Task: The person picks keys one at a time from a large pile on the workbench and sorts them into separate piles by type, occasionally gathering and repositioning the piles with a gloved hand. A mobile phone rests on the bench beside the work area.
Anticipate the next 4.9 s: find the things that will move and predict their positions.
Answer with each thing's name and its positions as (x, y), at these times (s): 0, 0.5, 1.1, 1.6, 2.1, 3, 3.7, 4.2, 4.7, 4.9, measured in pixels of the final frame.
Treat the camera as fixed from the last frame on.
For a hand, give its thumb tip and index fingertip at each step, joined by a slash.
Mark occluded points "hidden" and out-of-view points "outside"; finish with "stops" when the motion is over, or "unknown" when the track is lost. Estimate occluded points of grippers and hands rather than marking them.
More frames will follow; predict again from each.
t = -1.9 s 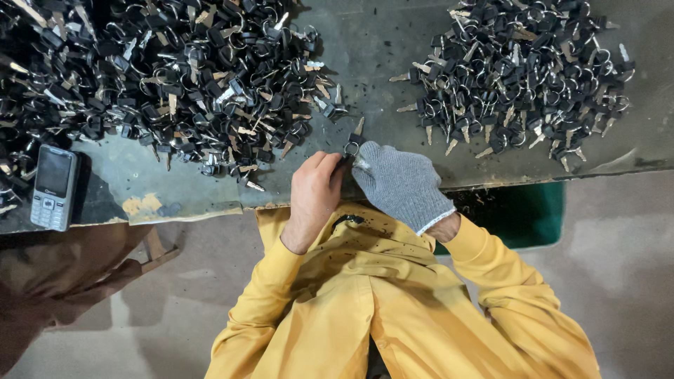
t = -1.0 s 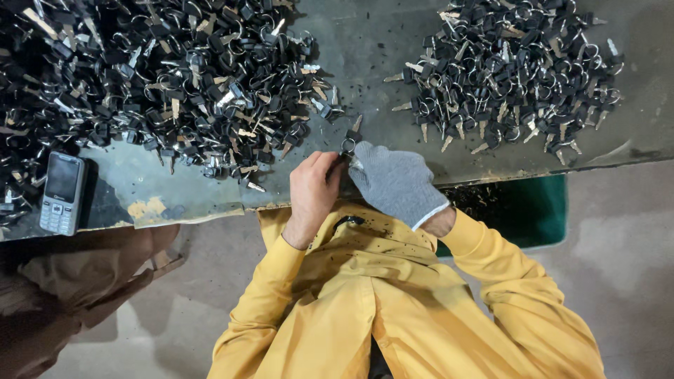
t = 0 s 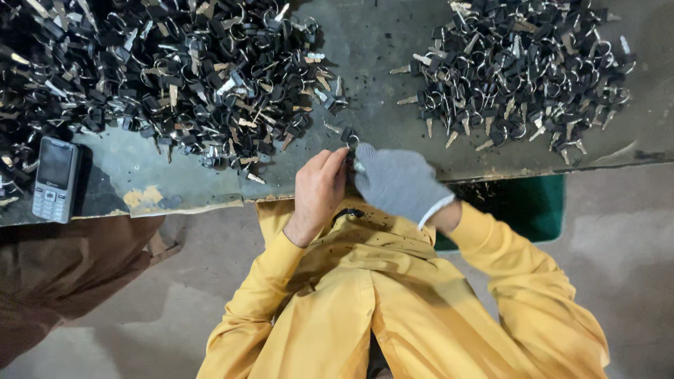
small metal trimming blade: (357, 165) (375, 161) (359, 161) (361, 160) (390, 128) (353, 152) (353, 153) (362, 150) (361, 156) (360, 159)
black-headed keys on a ring: (350, 140) (360, 152) (351, 154) (350, 149) (368, 150) hidden hidden hidden hidden hidden
black-headed keys on a ring: (333, 100) (333, 100) (333, 100) (333, 100) (333, 100) (343, 142) (342, 141) (351, 145) (355, 136) (355, 137)
left hand: (343, 163)/(345, 149) (343, 160)/(352, 140) (342, 168)/(342, 161) (341, 164)/(340, 158) (331, 129)/(329, 107) (335, 165)/(337, 153) (333, 159)/(334, 148) (341, 157)/(346, 137) (342, 158)/(340, 147) (342, 160)/(341, 149)
right hand: (357, 172)/(367, 161) (367, 169)/(387, 158) (360, 164)/(373, 159) (356, 167)/(371, 157) (383, 133)/(398, 119) (355, 156)/(367, 152) (354, 155)/(366, 151) (360, 149)/(366, 134) (356, 163)/(372, 154) (357, 164)/(370, 154)

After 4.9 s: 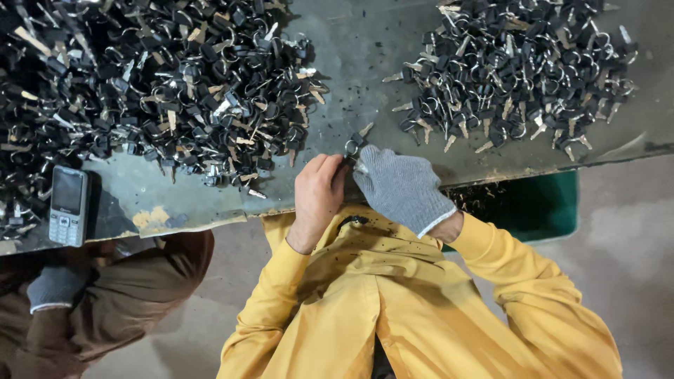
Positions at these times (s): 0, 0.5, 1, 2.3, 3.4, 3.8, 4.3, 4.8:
small metal trimming blade: (360, 167) (368, 163) (377, 146) (399, 147) (379, 164) (368, 163) stops
black-headed keys on a ring: (354, 145) (354, 148) (362, 135) (380, 124) hidden hidden hidden hidden
left hand: (342, 169)/(340, 158) (344, 167)/(342, 159) (360, 160)/(361, 149) (326, 149)/(317, 126) (351, 168)/(347, 154) (348, 170)/(345, 160) (346, 180)/(350, 162) (347, 173)/(348, 166)
right hand: (357, 172)/(370, 162) (363, 171)/(381, 163) (376, 151)/(392, 142) (390, 152)/(400, 130) (369, 171)/(383, 159) stops

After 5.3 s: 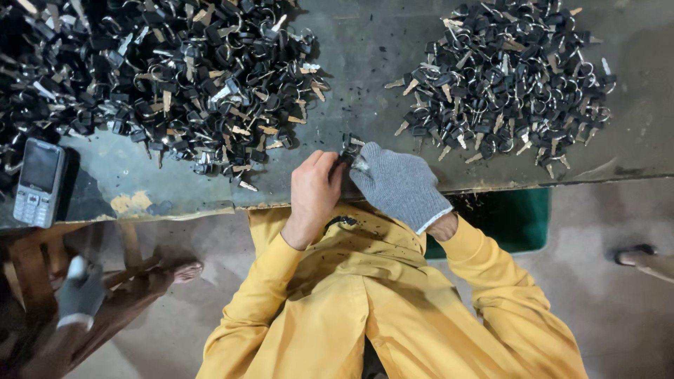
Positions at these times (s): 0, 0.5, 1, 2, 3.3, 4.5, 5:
small metal trimming blade: (359, 164) (356, 161) (379, 155) hidden hidden hidden (355, 171)
black-headed keys on a ring: (349, 148) (348, 151) (361, 153) (353, 143) (343, 153) (342, 148) (334, 153)
left hand: (342, 165)/(337, 160) (340, 167)/(337, 162) (340, 164)/(358, 143) (340, 169)/(342, 161) (334, 170)/(333, 160) (326, 164)/(335, 147) (326, 166)/(327, 146)
right hand: (355, 171)/(369, 161) (357, 165)/(367, 158) (371, 168)/(382, 144) (365, 169)/(374, 166) (351, 167)/(366, 159) (335, 175)/(348, 162) (346, 179)/(361, 170)

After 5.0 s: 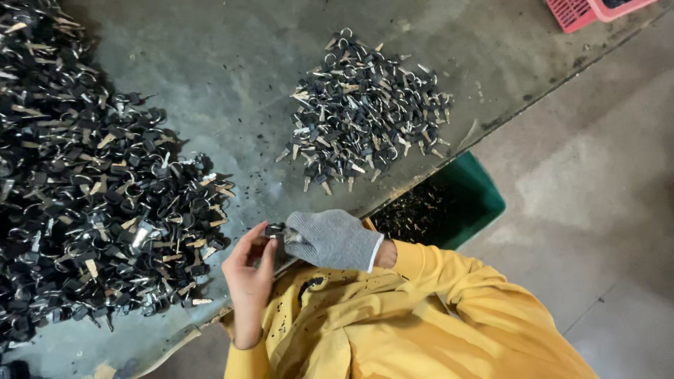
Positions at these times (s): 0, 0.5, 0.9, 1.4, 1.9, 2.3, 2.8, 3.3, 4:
small metal trimming blade: (292, 236) (291, 235) (291, 234) (292, 237) (291, 234) (291, 233) (292, 188) (314, 158) (297, 230)
black-headed keys on a ring: hidden hidden hidden hidden hidden hidden (234, 233) (248, 242) (284, 218)
left hand: (272, 245)/(264, 228) (276, 254)/(273, 237) (274, 243)/(270, 227) (270, 248)/(265, 238) (269, 248)/(266, 238) (280, 248)/(274, 236) (235, 256)/(228, 235) (254, 239)/(244, 235) (287, 243)/(280, 231)
right hand: (288, 246)/(297, 232) (290, 240)/(296, 226) (290, 242)/(287, 222) (291, 248)/(298, 231) (293, 237)/(297, 228) (289, 237)/(300, 226) (285, 202)/(292, 181) (306, 171)/(314, 153) (295, 237)/(305, 225)

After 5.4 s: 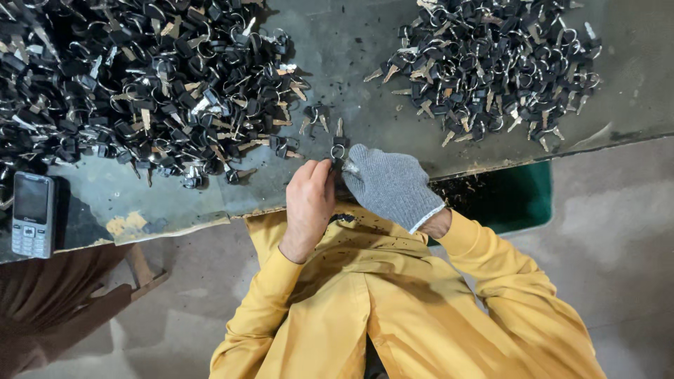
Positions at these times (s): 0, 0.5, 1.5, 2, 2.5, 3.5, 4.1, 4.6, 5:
small metal trimming blade: (350, 166) (353, 165) (362, 163) (347, 157) (353, 157) (366, 158) (379, 142) (359, 153) (348, 156)
black-headed keys on a ring: (314, 117) (314, 117) (314, 117) (314, 117) (314, 117) (314, 117) (329, 140) (343, 144) (338, 144)
left hand: (330, 174)/(330, 162) (329, 173)/(329, 161) (339, 158)/(333, 148) (332, 168)/(335, 157) (333, 165)/(338, 143) (345, 169)/(345, 146) (326, 150)/(328, 128) (328, 163)/(331, 144) (327, 164)/(327, 154)
right hand: (346, 172)/(358, 163) (350, 171)/(360, 159) (357, 170)/(370, 159) (354, 161)/(363, 152) (353, 171)/(362, 156) (362, 165)/(352, 155) (364, 153)/(374, 122) (354, 166)/(365, 153) (346, 161)/(356, 153)

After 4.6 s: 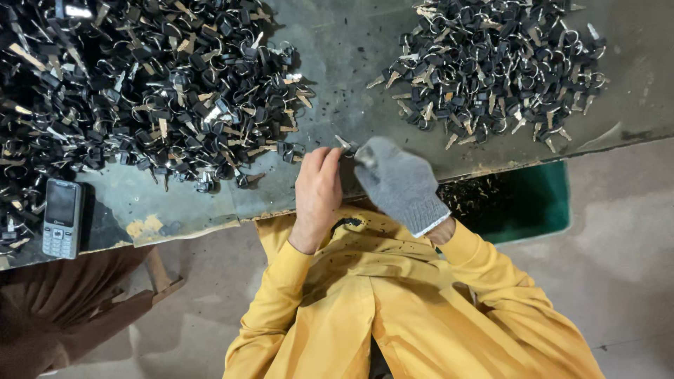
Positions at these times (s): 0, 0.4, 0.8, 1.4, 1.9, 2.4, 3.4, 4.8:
small metal trimming blade: (364, 158) (353, 160) (352, 159) (346, 158) (353, 160) (347, 155) (373, 170) (363, 147)
left hand: (334, 168)/(337, 149) (334, 169)/(334, 159) (332, 163)/(326, 151) (330, 164)/(329, 155) (329, 161)/(328, 152) (332, 164)/(332, 153) (345, 169)/(357, 143) (297, 156)/(279, 145)
right hand: (360, 171)/(370, 158) (351, 165)/(362, 158) (348, 166)/(365, 156) (347, 162)/(358, 152) (349, 165)/(363, 156) (350, 159)/(361, 152) (362, 184)/(369, 159) (351, 163)/(361, 135)

